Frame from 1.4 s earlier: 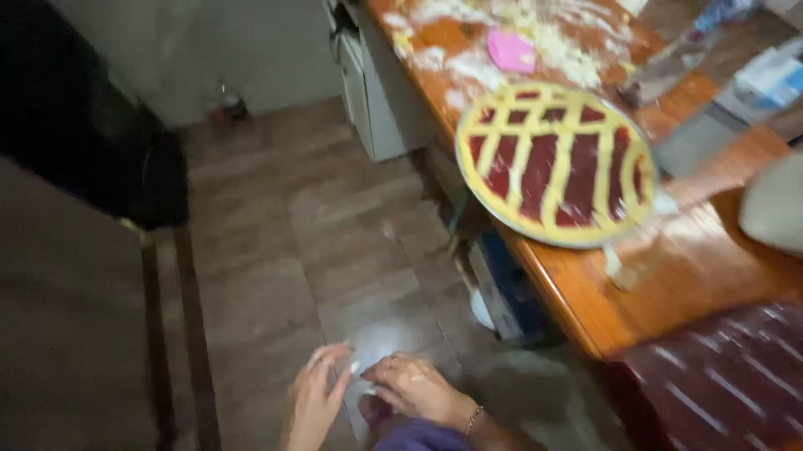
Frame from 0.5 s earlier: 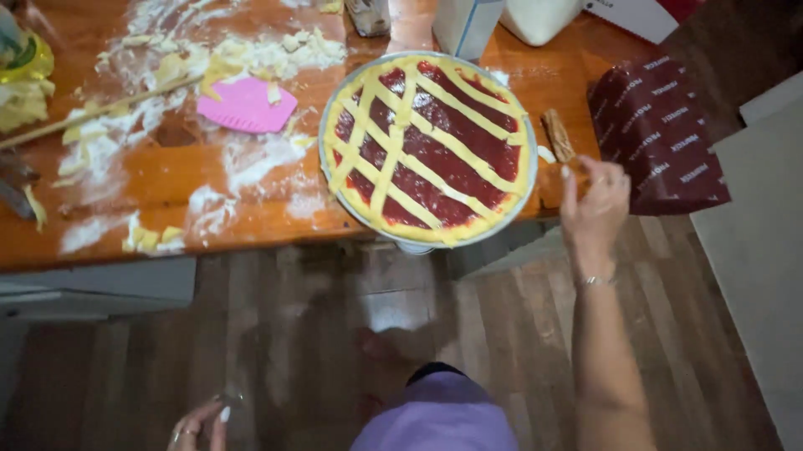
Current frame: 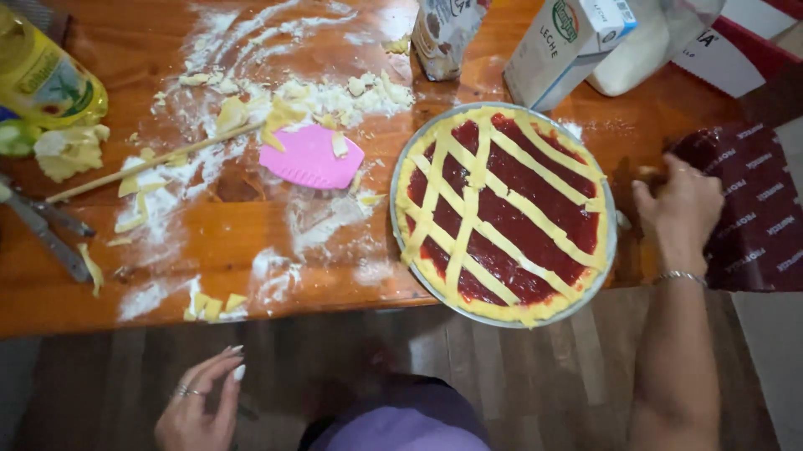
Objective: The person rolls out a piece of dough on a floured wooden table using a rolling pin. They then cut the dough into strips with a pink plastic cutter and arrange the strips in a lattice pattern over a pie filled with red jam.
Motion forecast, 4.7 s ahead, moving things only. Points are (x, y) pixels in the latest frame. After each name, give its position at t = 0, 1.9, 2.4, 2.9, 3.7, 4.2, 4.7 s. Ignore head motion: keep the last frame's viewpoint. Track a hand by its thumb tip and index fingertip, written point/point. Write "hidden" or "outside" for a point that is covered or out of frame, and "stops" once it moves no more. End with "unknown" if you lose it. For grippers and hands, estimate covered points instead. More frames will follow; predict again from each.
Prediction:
piece of yellow dough: (72, 149) (72, 149) (72, 149) (72, 149) (52, 127) (46, 144) (23, 140)
left hand: (234, 371)/(240, 358) (331, 288)/(343, 282) (313, 306)/(315, 300) (68, 173)/(59, 177) (85, 142)/(46, 131) (37, 168)/(18, 169) outside

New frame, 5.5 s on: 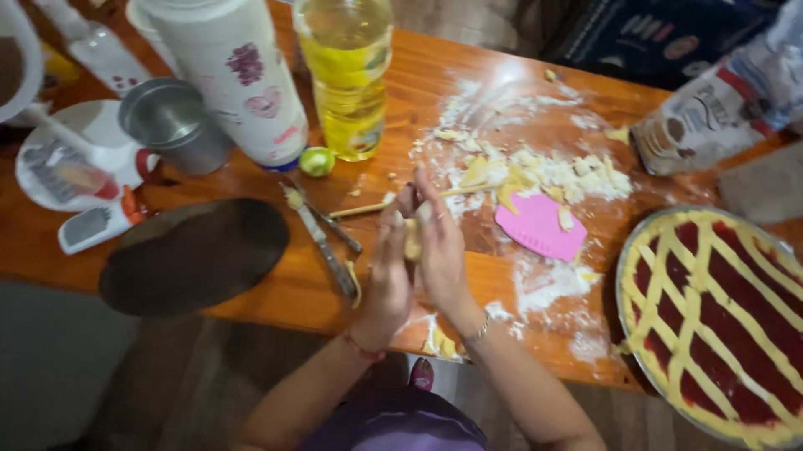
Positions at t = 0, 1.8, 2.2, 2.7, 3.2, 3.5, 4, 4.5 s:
piece of yellow dough: (412, 238) (484, 303) (473, 308) (458, 299) (474, 272) (468, 270) (477, 272) (477, 272)
left hand: (396, 205)/(410, 188) (422, 272)/(480, 241) (420, 250)/(485, 226) (432, 279)/(460, 216) (452, 291)/(456, 264) (362, 293)/(361, 280) (350, 293)/(346, 280) (374, 248)/(374, 227)
right hand: (398, 229)/(398, 183) (529, 343)/(507, 241) (488, 345)/(471, 244) (471, 301)/(467, 255) (470, 272)/(474, 241) (453, 285)/(469, 245) (443, 212)/(432, 199) (451, 206)/(453, 193)

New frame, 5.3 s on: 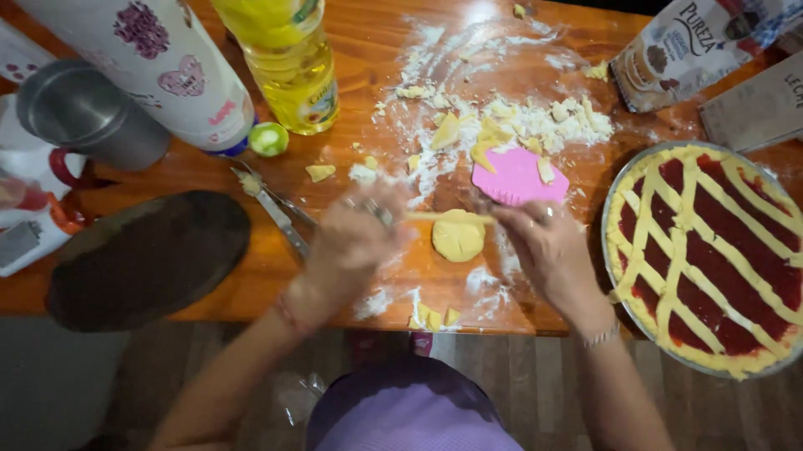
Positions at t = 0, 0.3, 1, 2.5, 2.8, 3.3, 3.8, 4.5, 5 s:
piece of yellow dough: (458, 236) (458, 236) (458, 236) (458, 236) (461, 243) (478, 245) (525, 194) (457, 243) (457, 243)
thin wooden rolling pin: (445, 217) (451, 244) (452, 229) (449, 248) (455, 272) (510, 332) (521, 328) (456, 242) (460, 250)
pink plastic dough cutter: (519, 178) (519, 178) (534, 136) stops
left hand: (409, 215)/(410, 197) (420, 274)/(432, 233) (438, 241)/(445, 220) (458, 299)/(441, 234) (467, 221)/(471, 203) (492, 239)/(485, 231) (518, 187)/(510, 173) (456, 294)/(460, 267) (451, 289)/(434, 223)
right hand: (507, 222)/(494, 217) (506, 251)/(504, 239) (518, 195)/(514, 175) (492, 261)/(499, 226) (514, 289)/(503, 271) (591, 357)/(585, 346) (595, 360)/(594, 348) (522, 279)/(516, 263) (500, 256)/(505, 227)

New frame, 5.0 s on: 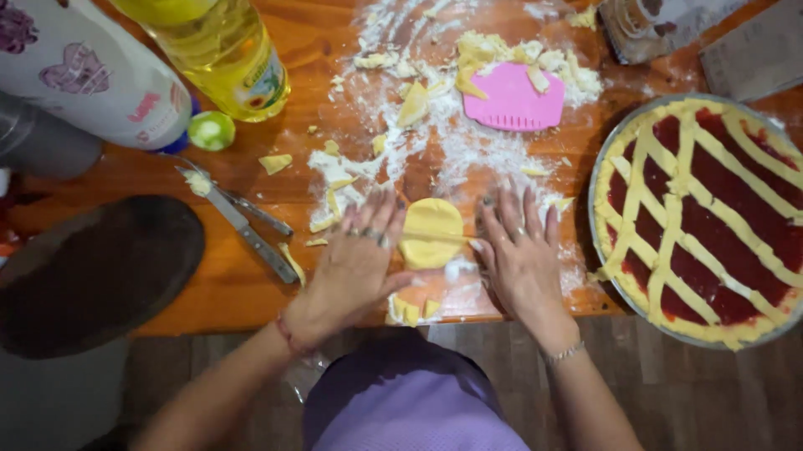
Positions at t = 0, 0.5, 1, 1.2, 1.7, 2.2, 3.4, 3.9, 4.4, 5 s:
thin wooden rolling pin: (433, 237) (428, 252) (428, 230) (428, 254) (429, 215) (432, 183) (425, 265) (426, 279) (423, 260) (425, 245)
left hand: (425, 280)/(404, 210) (407, 337)/(395, 250) (421, 272)/(402, 200) (417, 342)/(398, 253) (426, 262)/(400, 181) (429, 222)/(401, 164) (394, 297)/(396, 260) (386, 288)/(398, 270) (414, 294)/(392, 216) (410, 313)/(392, 234)
right hand: (477, 240)/(481, 208) (469, 286)/(484, 241) (458, 246)/(475, 192) (457, 304)/(475, 242) (463, 234)/(479, 172) (457, 214)/(473, 162) (479, 285)/(465, 258) (471, 287)/(461, 282) (455, 302)/(463, 234) (452, 311)/(470, 245)

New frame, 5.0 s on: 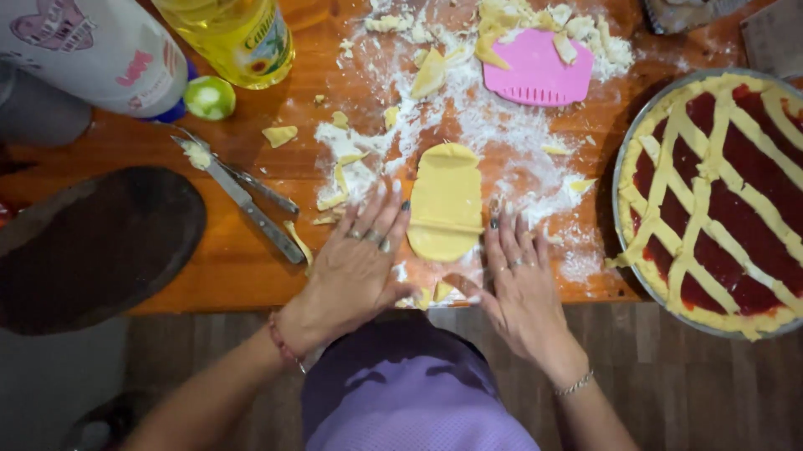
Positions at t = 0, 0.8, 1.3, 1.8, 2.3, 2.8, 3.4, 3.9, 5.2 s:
thin wooden rolling pin: (442, 225) (441, 220) (446, 188) (449, 160) (447, 175) (446, 194) (442, 240) (440, 259) (440, 287)
left hand: (426, 296)/(407, 213) (432, 281)/(410, 197) (432, 242)/(412, 168) (442, 227)/(420, 158) (431, 245)/(420, 171) (430, 260)/(418, 171) (423, 302)/(407, 214) (418, 350)/(406, 252) (376, 282)/(376, 276)
right hand: (468, 295)/(488, 226) (470, 280)/(486, 207) (473, 244)/(492, 181) (479, 220)/(502, 163) (483, 235)/(495, 182) (491, 239)/(502, 181) (471, 287)/(485, 222) (469, 327)/(480, 257) (505, 293)/(507, 286)

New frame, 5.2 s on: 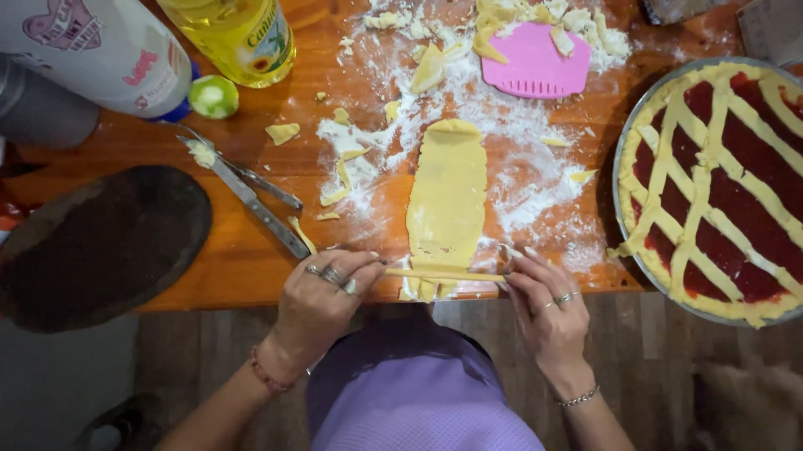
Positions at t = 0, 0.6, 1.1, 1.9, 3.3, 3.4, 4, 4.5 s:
thin wooden rolling pin: (442, 274) (437, 245) (441, 221) (449, 158) (448, 127) (447, 121) (451, 125) (452, 111)
left hand: (378, 269)/(379, 264) (421, 311)/(404, 237) (421, 301)/(408, 214) (437, 236)/(418, 159) (410, 133)/(423, 121) (418, 144)/(427, 115) (444, 181)/(428, 119) (449, 148)/(432, 92)
right hand: (507, 280)/(508, 273) (473, 290)/(491, 240) (474, 293)/(490, 232) (483, 230)/(498, 170) (503, 147)/(495, 135) (508, 140)/(497, 131) (502, 160)/(494, 127) (510, 150)/(502, 108)

